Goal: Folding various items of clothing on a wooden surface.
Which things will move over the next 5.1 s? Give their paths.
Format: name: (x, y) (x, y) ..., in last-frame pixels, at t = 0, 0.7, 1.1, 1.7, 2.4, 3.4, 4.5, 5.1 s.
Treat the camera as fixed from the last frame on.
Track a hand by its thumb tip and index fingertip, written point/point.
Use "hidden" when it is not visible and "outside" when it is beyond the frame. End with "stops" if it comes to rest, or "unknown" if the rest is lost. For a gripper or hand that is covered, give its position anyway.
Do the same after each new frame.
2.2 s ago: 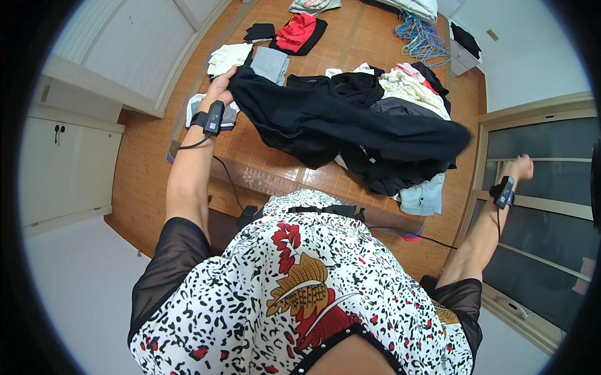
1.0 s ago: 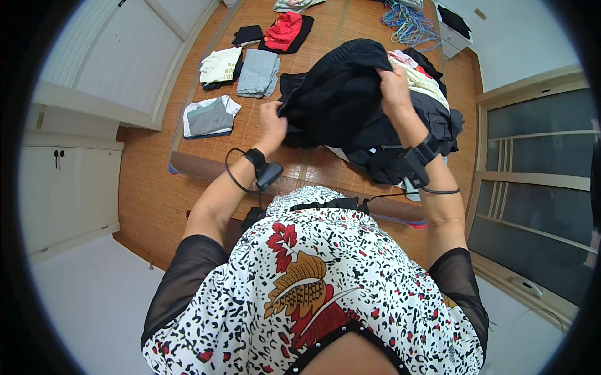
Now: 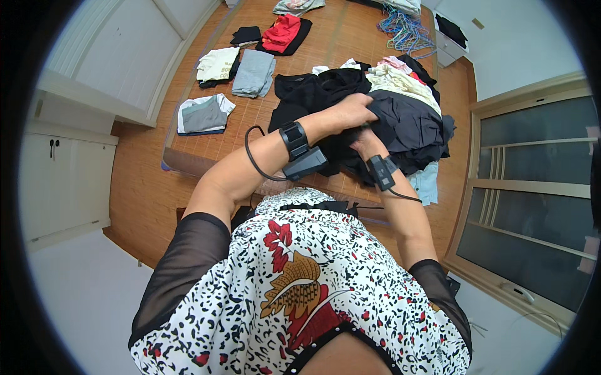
black sweatpants with white drawstring: (343, 145) (349, 140) (359, 137) (366, 159) (354, 155) (328, 120) (299, 112) (335, 99)
left hand: (378, 121)/(375, 114) (375, 107)/(372, 107) (367, 110)/(363, 88) (397, 108)/(400, 113) (374, 119)/(381, 120) (309, 69)/(306, 71) (270, 48)/(275, 52) (309, 99)/(313, 85)
right hand: (339, 109)/(330, 108) (355, 101)/(351, 94) (355, 116)/(352, 105) (362, 126)/(360, 112) (355, 111)/(354, 96) (360, 112)/(358, 101) (333, 79)/(334, 64) (361, 35)/(359, 34)

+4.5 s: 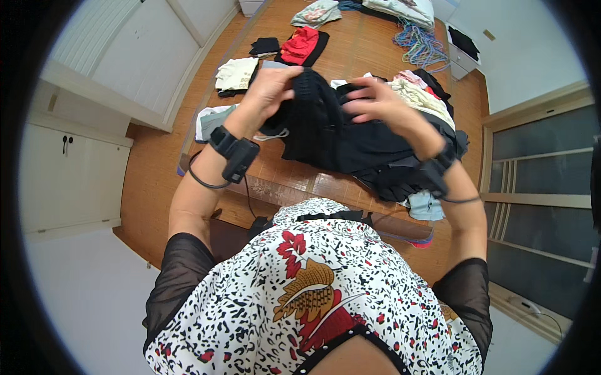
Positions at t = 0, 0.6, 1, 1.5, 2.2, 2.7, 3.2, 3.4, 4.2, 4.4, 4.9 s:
black sweatpants with white drawstring: (324, 131) (358, 119) (394, 131) (418, 172) (412, 271) (442, 295) (419, 270) (421, 275) (422, 279) (421, 276) (437, 277)
left hand: (297, 66)/(302, 71) (332, 117)/(336, 103) (328, 76)/(337, 77) (442, 146)/(446, 140) (479, 320)/(468, 316) (487, 298)/(490, 295) (458, 240)/(460, 237) (457, 242)/(466, 242) (473, 237)/(482, 239) (481, 235)/(489, 234) (491, 223)/(498, 216)
right hand: (358, 101)/(358, 85) (386, 58)/(384, 58) (470, 99)/(469, 90) (533, 211)/(534, 207) (504, 292)/(505, 290) (497, 330)/(498, 331) (464, 335)/(471, 327) (466, 338)/(471, 329) (462, 349)/(461, 349) (467, 348)/(467, 349) (481, 344)/(481, 345)

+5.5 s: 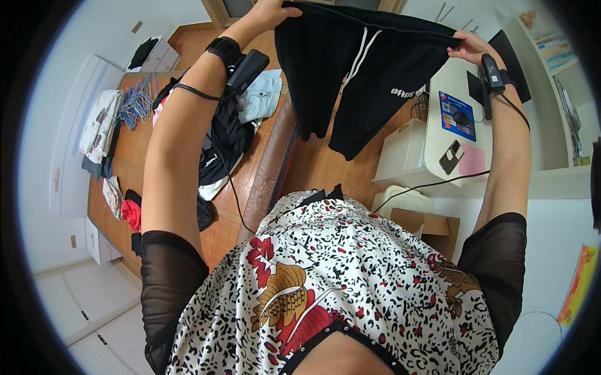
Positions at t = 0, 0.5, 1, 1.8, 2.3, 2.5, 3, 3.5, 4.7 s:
black sweatpants with white drawstring: (343, 80) (356, 85) (345, 90) (304, 83) (305, 100) (301, 99) (303, 101) (309, 88) (293, 93)
left hand: (299, 10)/outside (320, 42)/(334, 39) (324, 19)/(335, 15) outside (278, 14)/(283, 17) (258, 38)/(269, 29) (284, 45)/(304, 36) (283, 29)/(289, 23) (258, 57)/(274, 28)
right hand: (450, 31)/(445, 35) (453, 43)/(439, 35) outside (344, 61)/(347, 31) (354, 76)/(353, 72) (369, 82)/(360, 78) (350, 41)/(328, 48) (379, 55)/(362, 28) (328, 32)/(329, 22)

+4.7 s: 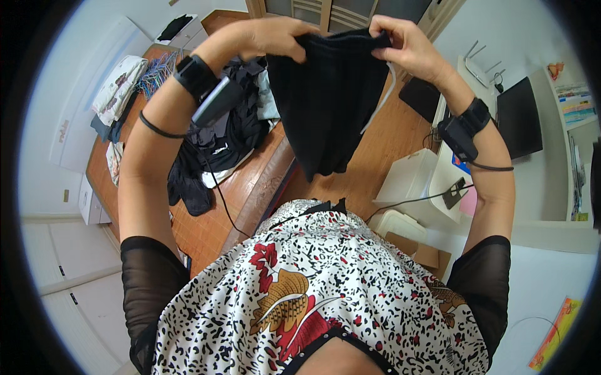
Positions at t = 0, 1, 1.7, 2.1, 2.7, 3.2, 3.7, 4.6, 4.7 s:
black sweatpants with white drawstring: (326, 103) (303, 103) (308, 109) (312, 126) (315, 119) (306, 97) (287, 88) (282, 84) (282, 79)
left hand: (300, 59)/(320, 34) (282, 58)/(295, 42) (266, 69)/(283, 54) (274, 84)/(310, 65) (263, 69)/(296, 45) (279, 43)/(296, 34) (254, 30)/(277, 13) (204, 22)/(217, 14) (210, 17)/(223, 10)
right hand: (373, 52)/(376, 42) (366, 99)/(356, 87) (363, 94)/(360, 78) (342, 100)/(353, 79) (321, 73)/(319, 52) (388, 80)/(377, 91) (323, 137)/(315, 138) (356, 98)/(350, 76) (357, 98)/(349, 71)

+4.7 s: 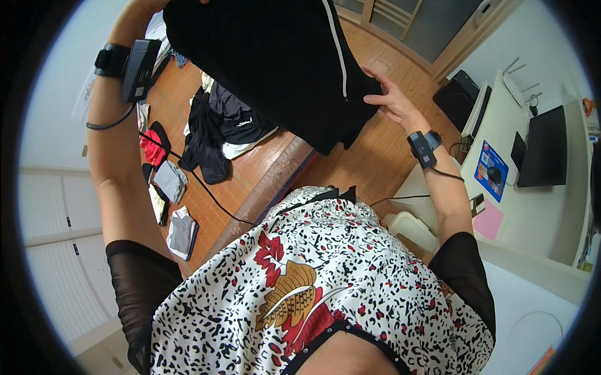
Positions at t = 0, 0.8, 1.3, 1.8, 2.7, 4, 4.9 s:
black sweatpants with white drawstring: (282, 66) (286, 78) (246, 98) (205, 132) (226, 214) (250, 205) (244, 172)
right hand: (369, 94)/(366, 64) (347, 93)/(343, 76) (300, 128)/(292, 102) (275, 146)/(257, 132) (312, 115)/(309, 117) (308, 155)/(315, 149) (285, 176)/(285, 172)

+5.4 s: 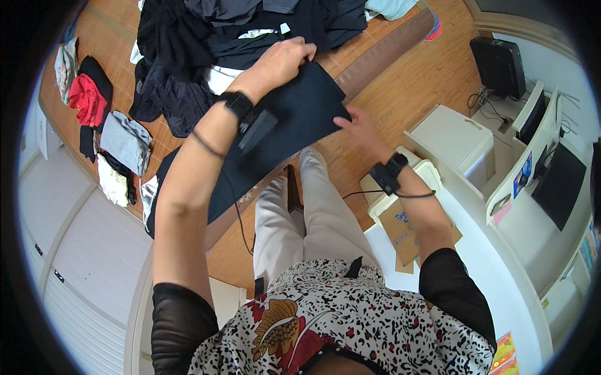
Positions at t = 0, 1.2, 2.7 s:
black sweatpants with white drawstring: (254, 145) (265, 148) (277, 136)
left hand: (297, 59)/(310, 55) (307, 73)/(299, 62) (326, 66)/(319, 65)
right hand: (333, 122)/(334, 113) (344, 113)/(349, 107) (360, 105)/(364, 97)

